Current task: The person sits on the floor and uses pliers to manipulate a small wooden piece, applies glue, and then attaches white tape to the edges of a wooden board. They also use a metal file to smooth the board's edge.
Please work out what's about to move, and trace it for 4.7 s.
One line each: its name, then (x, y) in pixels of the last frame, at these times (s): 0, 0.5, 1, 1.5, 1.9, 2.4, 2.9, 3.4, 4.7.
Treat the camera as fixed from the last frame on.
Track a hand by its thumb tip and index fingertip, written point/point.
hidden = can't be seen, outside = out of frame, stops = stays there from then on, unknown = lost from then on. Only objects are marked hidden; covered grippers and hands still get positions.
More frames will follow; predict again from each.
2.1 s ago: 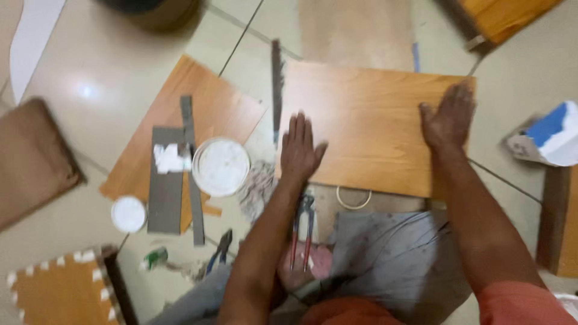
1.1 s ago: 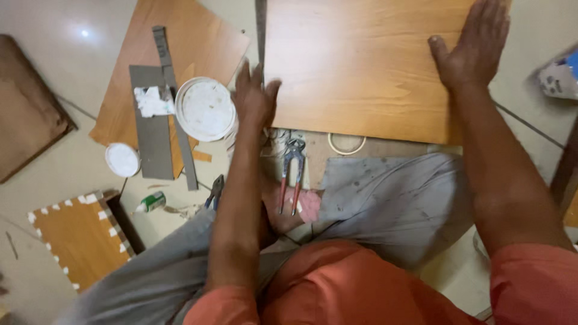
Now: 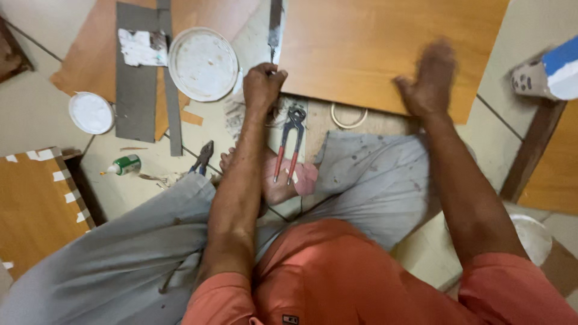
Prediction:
large laminated wooden board with legs: (388, 38) (390, 32) (384, 29) (388, 34) (384, 35) (394, 34) (374, 54) (381, 72) (440, 119)
left hand: (289, 67)/(280, 65) (299, 73)/(289, 67) (293, 77)/(284, 71) (292, 77)/(281, 71) (293, 78)/(281, 72) (289, 58)/(277, 46) (251, 20)/(249, 18) (263, 3)/(262, 12) (327, 53)/(308, 43)
right hand: (387, 74)/(429, 31) (383, 105)/(385, 68) (452, 110)/(461, 76) (480, 90)/(506, 59) (475, 90)/(470, 87) (482, 96)/(478, 92) (479, 141)/(468, 138) (508, 158)/(503, 158) (503, 211)/(496, 205)

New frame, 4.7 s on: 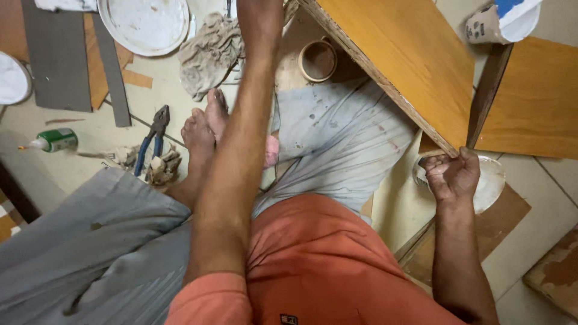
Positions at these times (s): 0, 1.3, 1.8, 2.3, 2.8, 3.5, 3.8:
large laminated wooden board with legs: (406, 54) (418, 54) (416, 44) (406, 43) (400, 35) (416, 32) (416, 32)
roll of white masking tape: (318, 60) (318, 60) (318, 60) (318, 59) (320, 75) (349, 111) (341, 112)
left hand: outside (375, 35)/(366, 47) (368, 23)/(368, 49) (315, 77)/(319, 74) (311, 94)/(318, 99) (332, 145)/(340, 135) (309, 129)/(318, 125)
right hand: (464, 146)/(457, 142) (454, 152)/(446, 146) (456, 151)/(447, 145) (454, 149)/(442, 151) (435, 154)/(428, 155) (376, 99)/(369, 77) (373, 112)/(370, 80)

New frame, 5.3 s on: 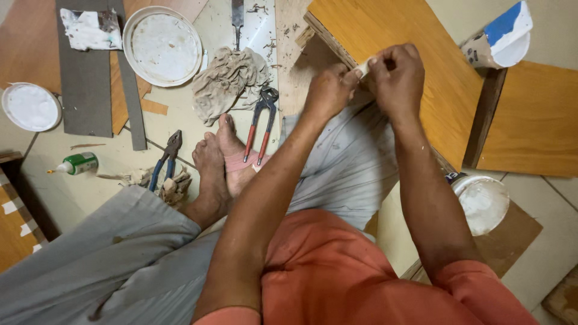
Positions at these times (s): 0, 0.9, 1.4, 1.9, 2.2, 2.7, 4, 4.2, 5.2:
roll of white masking tape: (350, 83) (343, 94) (346, 95) (344, 94) (346, 93) (345, 91) (311, 79) (320, 69) (307, 77)
left hand: (357, 73)/(351, 77) (345, 90)/(347, 80) (349, 96)/(348, 77) (353, 81)/(356, 82) (352, 80)/(358, 75) (356, 76)/(362, 71) (315, 74)/(314, 58) (328, 78)/(329, 48) (324, 42)/(321, 46)
right hand: (374, 60)/(379, 62) (362, 99)/(370, 60) (368, 81)/(371, 80) (365, 56)/(376, 43) (366, 94)/(368, 63) (370, 77)/(366, 54) (353, 78)/(360, 54) (337, 68)/(342, 55) (328, 21)/(340, 14)

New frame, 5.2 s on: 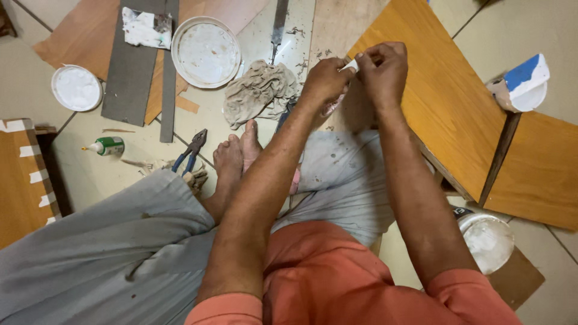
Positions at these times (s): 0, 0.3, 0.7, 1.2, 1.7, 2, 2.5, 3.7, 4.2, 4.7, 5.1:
large laminated wooden board with legs: (432, 95) (433, 92) (432, 94) (439, 82) (445, 71) (443, 71) (444, 89) (439, 101) (436, 103) (442, 95) (427, 93)
roll of white masking tape: (334, 99) (334, 101) (333, 101) (338, 95) (334, 108) (352, 107) (322, 120) (385, 142) (380, 143) (379, 133) (368, 125)
left hand: (355, 71)/(350, 74) (350, 76)/(356, 69) (345, 79)/(350, 66) (349, 77)/(354, 71) (345, 76)/(348, 80) (349, 68)/(355, 74) (328, 112)/(327, 105) (395, 138)/(393, 132) (393, 139)/(393, 137) (391, 129)/(392, 133) (383, 119)/(387, 114)
right hand: (361, 54)/(373, 49) (360, 79)/(358, 54) (363, 73)/(360, 58) (357, 79)/(359, 42) (352, 82)/(348, 61) (347, 85)/(339, 52) (342, 72)/(361, 28) (407, 125)/(423, 122) (412, 129)/(422, 126) (412, 133)/(415, 119) (401, 124)/(403, 110)

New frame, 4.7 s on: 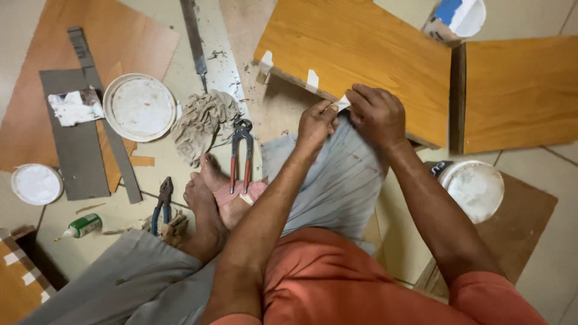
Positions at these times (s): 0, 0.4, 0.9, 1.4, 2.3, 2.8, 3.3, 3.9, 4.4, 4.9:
large laminated wooden board with legs: (366, 59) (351, 62) (352, 49) (349, 45) (351, 51) (355, 40) (351, 67) (347, 69) stops
roll of white masking tape: (329, 116) (315, 111) (307, 116) (318, 103) (304, 112) (283, 114) (287, 139) (308, 142) (308, 151) (308, 151)
left hand: (338, 107)/(341, 111) (325, 102)/(329, 95) (318, 103)/(320, 103) (330, 87)/(336, 92) (313, 107)/(305, 92) (291, 111)/(282, 92) (291, 142)/(289, 124) (312, 144)/(303, 115) (317, 122)/(319, 131) (318, 125)/(319, 132)
right hand: (355, 105)/(350, 92) (341, 101)/(336, 88) (319, 110)/(326, 87) (332, 92)/(335, 74) (370, 113)/(369, 103) (364, 104)/(365, 96) (324, 122)/(321, 119) (313, 130)/(318, 126) (314, 114)/(324, 113) (313, 118)/(329, 87)

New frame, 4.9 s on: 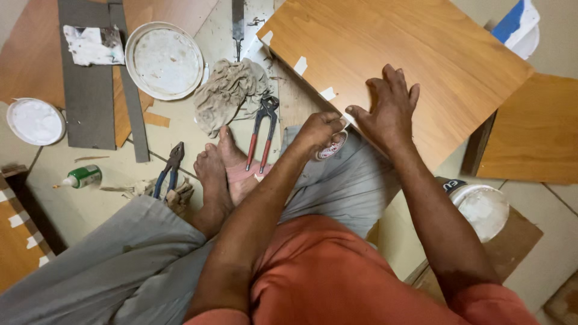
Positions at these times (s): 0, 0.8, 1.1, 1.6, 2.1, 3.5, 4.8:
large laminated wooden board with legs: (393, 68) (392, 68) (391, 68) (390, 63) (392, 74) (393, 83) (399, 65)
roll of white masking tape: (331, 144) (325, 142) (325, 140) (327, 139) (323, 143) (345, 176) (344, 159)
left hand: (347, 120)/(346, 127) (346, 118)/(346, 123) (343, 117)/(350, 122) (341, 110)/(341, 119) (329, 123)/(334, 118) (363, 153)/(363, 156) (366, 134)/(361, 138)
right hand: (347, 112)/(371, 84) (344, 118)/(358, 97) (345, 118)/(356, 98) (349, 107)/(354, 84) (375, 163)/(390, 128) (373, 142)/(396, 117) (375, 145)/(371, 116)

